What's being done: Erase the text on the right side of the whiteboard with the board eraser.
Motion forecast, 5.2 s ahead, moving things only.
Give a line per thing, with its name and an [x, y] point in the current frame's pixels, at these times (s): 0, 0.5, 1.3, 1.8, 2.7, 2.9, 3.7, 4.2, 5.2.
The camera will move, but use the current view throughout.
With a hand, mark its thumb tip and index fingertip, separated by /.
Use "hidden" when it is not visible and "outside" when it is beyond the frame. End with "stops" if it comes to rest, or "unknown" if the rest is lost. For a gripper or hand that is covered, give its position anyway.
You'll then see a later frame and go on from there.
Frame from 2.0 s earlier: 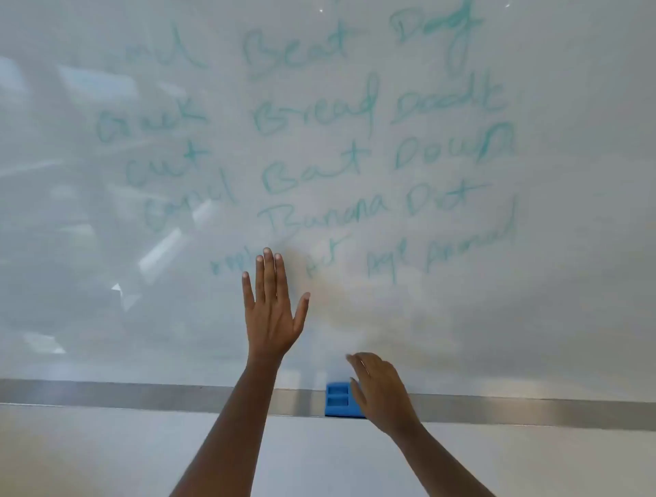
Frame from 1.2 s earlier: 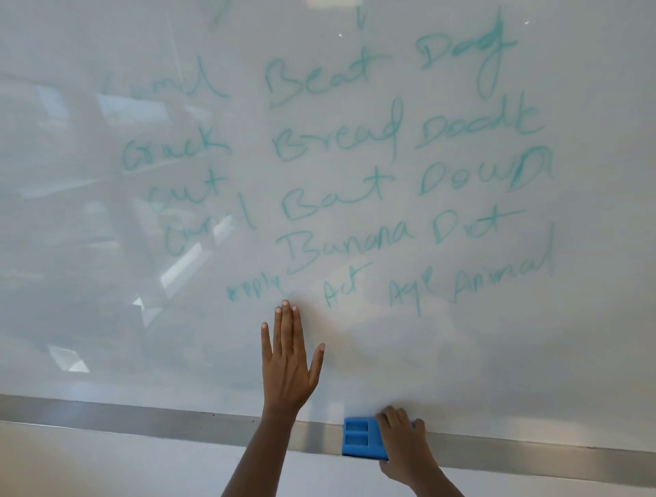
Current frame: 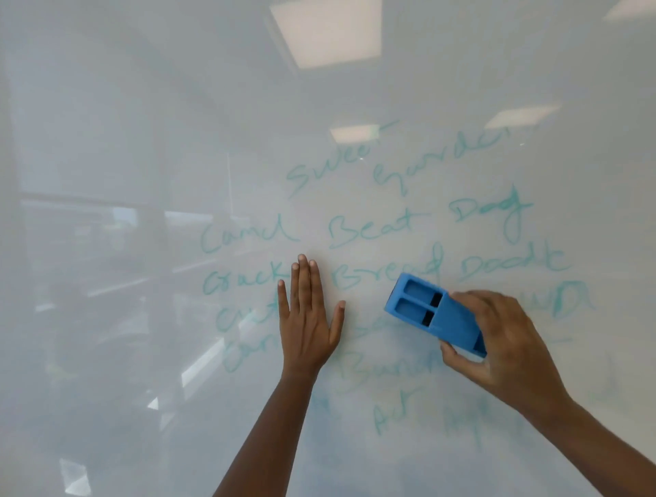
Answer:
blue board eraser: [443, 316] [477, 169] [478, 114] [548, 73] [593, 176] [502, 380] [568, 451] outside [460, 428]
left hand: [335, 293]/[307, 258] [334, 266]/[308, 231] [331, 267]/[309, 232] [330, 268]/[309, 233] [331, 265]/[307, 234] [330, 267]/[306, 235] stops
right hand: [446, 333]/[456, 289] [473, 190]/[496, 143] [475, 130]/[491, 83] [550, 82]/[570, 29] [595, 193]/[626, 150] [508, 386]/[489, 359] [565, 455]/[545, 420] outside [449, 422]/[440, 386]

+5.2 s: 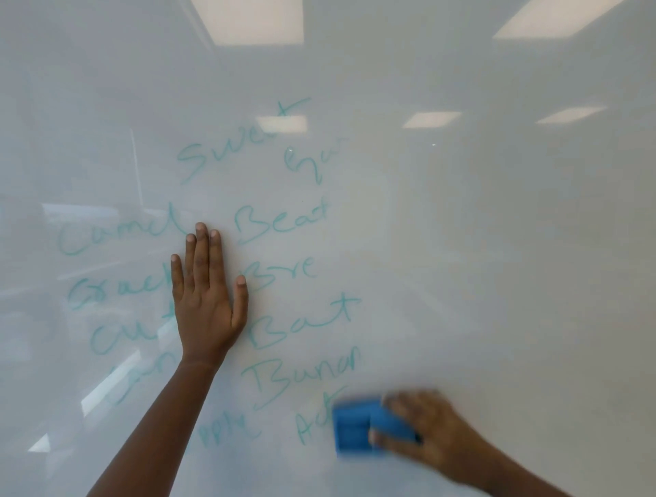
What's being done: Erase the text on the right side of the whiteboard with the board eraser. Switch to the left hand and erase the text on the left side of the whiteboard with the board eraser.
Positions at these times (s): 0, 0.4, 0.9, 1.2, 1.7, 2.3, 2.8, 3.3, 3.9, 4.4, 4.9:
blue board eraser: [381, 426] [382, 321] [329, 404] [328, 363] [318, 276] [413, 40] [269, 270] [270, 185] [315, 326] [207, 67] [228, 55]
left hand: [235, 269]/[206, 229] [234, 270]/[206, 230] [233, 270]/[206, 230] [232, 271]/[207, 229] [225, 271]/[207, 230] [224, 272]/[207, 229] [271, 286]/[232, 230] [265, 199]/[242, 150] [306, 326]/[322, 296] [218, 101]/[173, 48] [238, 82]/[196, 28]
right hand: [371, 421]/[362, 383] [392, 324]/[371, 308] [351, 401]/[322, 396] [343, 372]/[323, 365] [334, 283]/[316, 265] [413, 64]/[424, 8] [288, 271]/[264, 260] [376, 164]/[376, 126] [387, 160]/[386, 119] stops

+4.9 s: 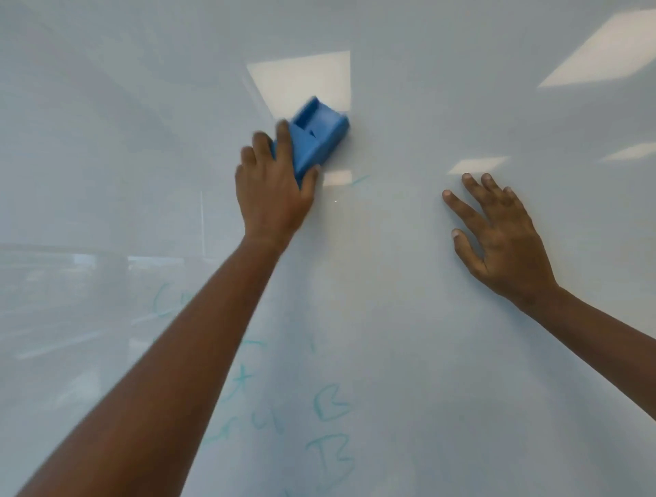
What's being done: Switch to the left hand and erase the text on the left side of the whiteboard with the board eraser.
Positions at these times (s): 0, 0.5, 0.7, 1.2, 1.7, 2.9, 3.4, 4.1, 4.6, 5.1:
blue board eraser: [304, 142] [414, 440] [375, 304] [383, 426] [305, 262] [410, 448] [232, 210] [243, 219] outside [239, 254]
left hand: [312, 164]/[279, 124] [399, 446]/[430, 411] [364, 321]/[359, 271] [374, 442]/[376, 390] [311, 287]/[278, 247] [402, 447]/[422, 410] [246, 233]/[202, 202] [240, 238]/[214, 194] outside/[349, 487] [248, 275]/[212, 237]
right hand: [457, 225]/[451, 188] [459, 225]/[453, 188] [460, 224]/[454, 187] [461, 225]/[456, 187] [461, 228]/[458, 190] [461, 235]/[459, 194] stops

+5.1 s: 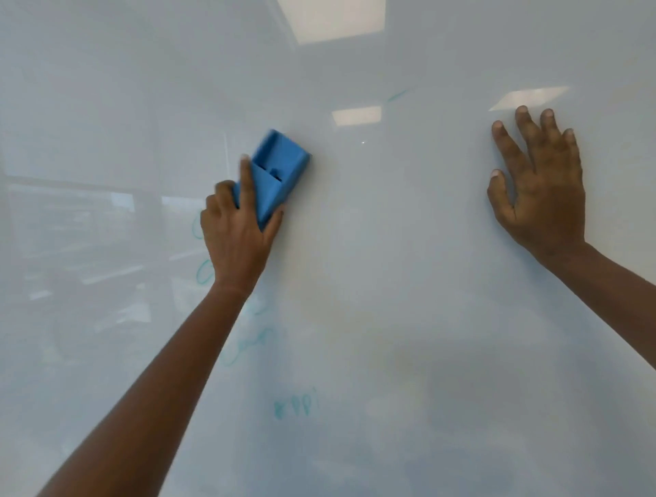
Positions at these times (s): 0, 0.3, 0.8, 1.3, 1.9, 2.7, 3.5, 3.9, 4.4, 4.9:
blue board eraser: [269, 180] [340, 284] [198, 198] [296, 211] [227, 190] [431, 320] [201, 349] [258, 326] [411, 414] [229, 362]
left hand: [277, 202]/[242, 161] [338, 314]/[342, 265] [224, 213]/[181, 187] [329, 233]/[291, 195] [256, 210]/[214, 174] [429, 356]/[427, 292] [227, 344]/[179, 338] [292, 334]/[249, 309] [386, 437]/[415, 396] [258, 368]/[226, 343]

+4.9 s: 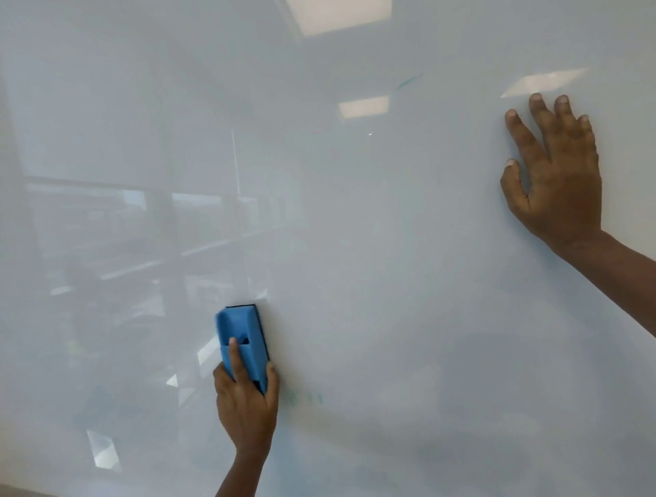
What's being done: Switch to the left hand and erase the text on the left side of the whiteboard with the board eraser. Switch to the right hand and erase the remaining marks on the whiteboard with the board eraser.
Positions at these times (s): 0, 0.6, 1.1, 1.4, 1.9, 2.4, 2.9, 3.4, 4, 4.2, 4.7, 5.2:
blue board eraser: [244, 350] [381, 375] [311, 330] [347, 443] [242, 130] [187, 198] [305, 75] [279, 40] [284, 121] [472, 189] [403, 164] outside
left hand: [273, 356]/[241, 333] [386, 407]/[382, 351] [308, 348]/[307, 319] [320, 428]/[358, 442] [261, 157]/[230, 113] [206, 196]/[153, 195] [330, 101]/[285, 53] [302, 75]/[266, 18] [315, 140]/[269, 104] [454, 226]/[460, 167] [373, 181]/[346, 126] [330, 178]/[262, 143]
right hand: [515, 154]/[521, 105] [515, 153]/[521, 104] [515, 155]/[521, 106] [515, 155]/[521, 106] [515, 154]/[519, 107] [515, 155]/[519, 108] [514, 154]/[520, 107] [516, 155]/[520, 108] [515, 156]/[521, 109] [510, 166]/[535, 100] [429, 176]/[425, 121] [483, 41]/outside

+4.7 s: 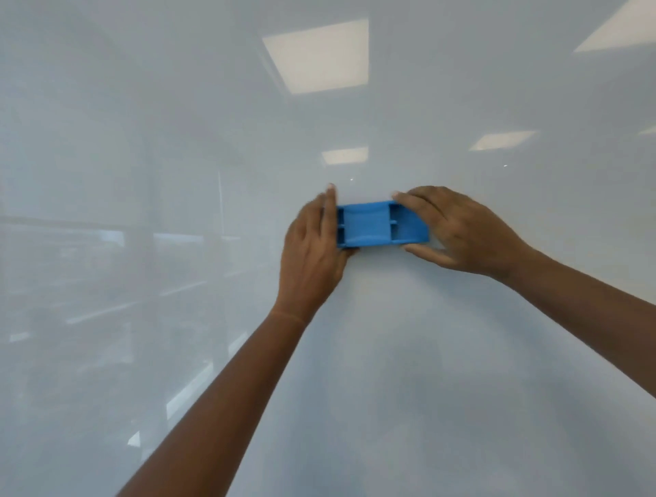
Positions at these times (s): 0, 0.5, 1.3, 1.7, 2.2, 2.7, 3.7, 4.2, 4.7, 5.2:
blue board eraser: [377, 224] [433, 92] [349, 256] outside [398, 253] [581, 218] [590, 299] [503, 379] outside outside
left hand: [351, 238]/[326, 189] [311, 235]/[249, 201] [249, 218]/[247, 200] [266, 230]/[250, 204] [269, 229]/[252, 204] [283, 246]/[254, 212] [278, 250]/[252, 217] [278, 250]/[252, 217] [301, 312]/[276, 276] [333, 388]/[310, 351]
right hand: [401, 236]/[395, 189] [440, 127]/[455, 84] [369, 282]/[362, 243] [632, 196]/outside [410, 282]/[398, 249] [568, 248]/[588, 207] [584, 324]/[604, 291] [474, 399]/[504, 377] outside outside

